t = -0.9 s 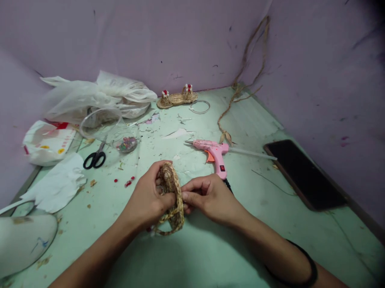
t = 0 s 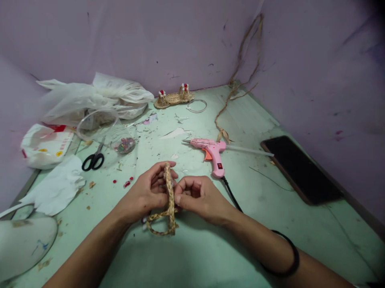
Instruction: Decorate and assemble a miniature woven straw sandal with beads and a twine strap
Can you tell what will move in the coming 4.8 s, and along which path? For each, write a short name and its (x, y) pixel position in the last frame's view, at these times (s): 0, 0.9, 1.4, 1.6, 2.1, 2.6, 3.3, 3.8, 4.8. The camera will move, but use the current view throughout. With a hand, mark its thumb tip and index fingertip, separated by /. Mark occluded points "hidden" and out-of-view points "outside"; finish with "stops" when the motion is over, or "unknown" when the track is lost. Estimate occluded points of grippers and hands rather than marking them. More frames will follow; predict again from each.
woven straw sandal with beads: (169, 199) (164, 192) (162, 191) (163, 191) (164, 190) (166, 190) (165, 191) (161, 183) (157, 169)
left hand: (175, 200)/(172, 168) (163, 190)/(159, 188) (160, 190)/(156, 193) (161, 188)/(158, 192) (164, 186)/(162, 188) (167, 186)/(165, 189) (165, 186)/(160, 188) (156, 179)/(154, 182) (149, 174)/(148, 164)
right hand: (173, 203)/(178, 200) (170, 193)/(170, 186) (164, 192)/(160, 189) (165, 190)/(159, 189) (164, 191)/(159, 187) (172, 191)/(170, 194) (179, 203)/(183, 205) (190, 192)/(199, 198) (220, 165)/(223, 168)

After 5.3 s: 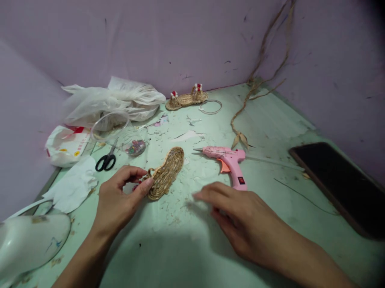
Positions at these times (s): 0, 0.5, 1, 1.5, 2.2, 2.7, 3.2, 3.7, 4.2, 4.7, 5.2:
pink hot glue gun: (229, 159) (230, 159) (220, 159) (210, 166) (211, 166) (210, 167) (204, 178) (203, 178) (206, 175) (209, 172) (211, 170)
left hand: (152, 180)/(146, 178) (157, 188)/(147, 182) (154, 186)/(151, 183) (155, 186)/(153, 182) stops
right hand: (215, 212)/(205, 216) (233, 177)/(238, 181) (215, 182)/(211, 172) (209, 183)/(204, 173) (209, 183)/(204, 173) (209, 186)/(203, 174) (206, 194)/(197, 180) (205, 194)/(197, 184) (207, 191)/(200, 181) (209, 189)/(202, 174) (210, 188)/(202, 172)

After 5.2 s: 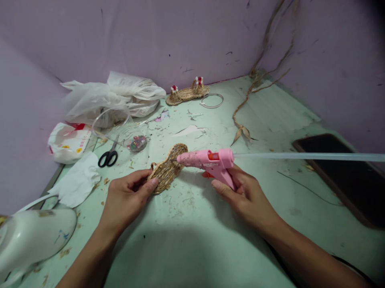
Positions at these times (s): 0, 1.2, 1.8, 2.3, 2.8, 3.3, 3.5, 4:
woven straw sandal with beads: (169, 169) (169, 169) (169, 169) (169, 170) (178, 180) (168, 183) (171, 183) (172, 182)
pink hot glue gun: (213, 163) (216, 160) (215, 160) (217, 158) (239, 131) (231, 142) stops
left hand: (157, 181)/(158, 176) (156, 181)/(157, 176) (156, 181)/(158, 175) (155, 181)/(158, 176) (153, 203)/(164, 192) (144, 184)/(150, 177) (156, 169)/(162, 174) (170, 166)/(172, 176)
right hand: (212, 180)/(204, 165) (215, 176)/(210, 170) (214, 178)/(210, 174) (213, 175)/(211, 171) (238, 141)/(236, 149) (196, 195)/(187, 188) (186, 191)/(184, 192) (186, 191)/(185, 195)

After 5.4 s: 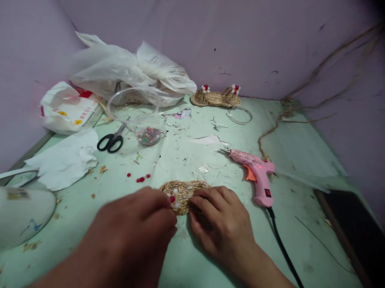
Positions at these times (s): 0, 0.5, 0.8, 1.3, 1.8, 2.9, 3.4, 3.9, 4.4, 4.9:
left hand: (168, 215)/(171, 223) (165, 221)/(176, 216) (167, 218)/(173, 218) (167, 216)/(170, 226) (168, 217)/(170, 226) (153, 194)/(158, 186) (153, 193)/(157, 187) (156, 202)/(165, 176) (170, 205)/(179, 176) (170, 205)/(176, 172)

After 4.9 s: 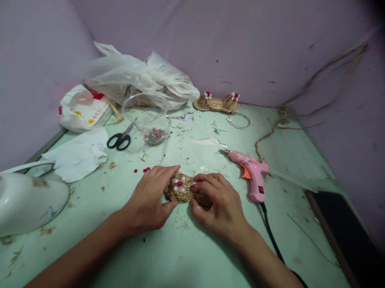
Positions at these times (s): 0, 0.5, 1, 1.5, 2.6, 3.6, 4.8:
woven straw sandal with beads: (188, 190) (190, 190) (211, 178) (212, 191) (210, 194) (210, 197) (209, 204)
left hand: (173, 199)/(179, 169) (173, 194)/(178, 166) (171, 192)/(175, 163) (170, 189)/(172, 162) (174, 195)/(187, 188) (210, 176)/(206, 186) (200, 189)/(196, 194)
right hand: (198, 200)/(193, 193) (199, 200)/(195, 191) (215, 186)/(215, 182) (216, 202)/(218, 198) (222, 218)/(215, 203) (219, 210)/(213, 204) (231, 203)/(214, 204)

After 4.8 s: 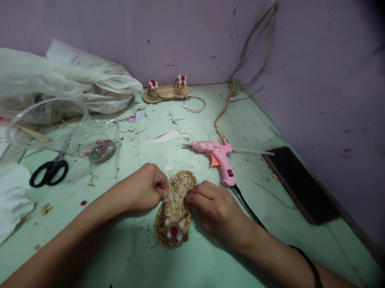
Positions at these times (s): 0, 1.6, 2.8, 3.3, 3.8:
woven straw sandal with beads: (177, 209) (182, 214) (173, 214) (173, 220) (173, 220)
left hand: (166, 196)/(161, 204) (110, 210)/(115, 176) (158, 214)/(162, 200) (144, 217)/(149, 209) (112, 231)/(110, 243)
right hand: (199, 198)/(184, 205) (206, 208)/(212, 219) (188, 206)/(183, 196) (197, 201)/(192, 196) (210, 203)/(212, 221)

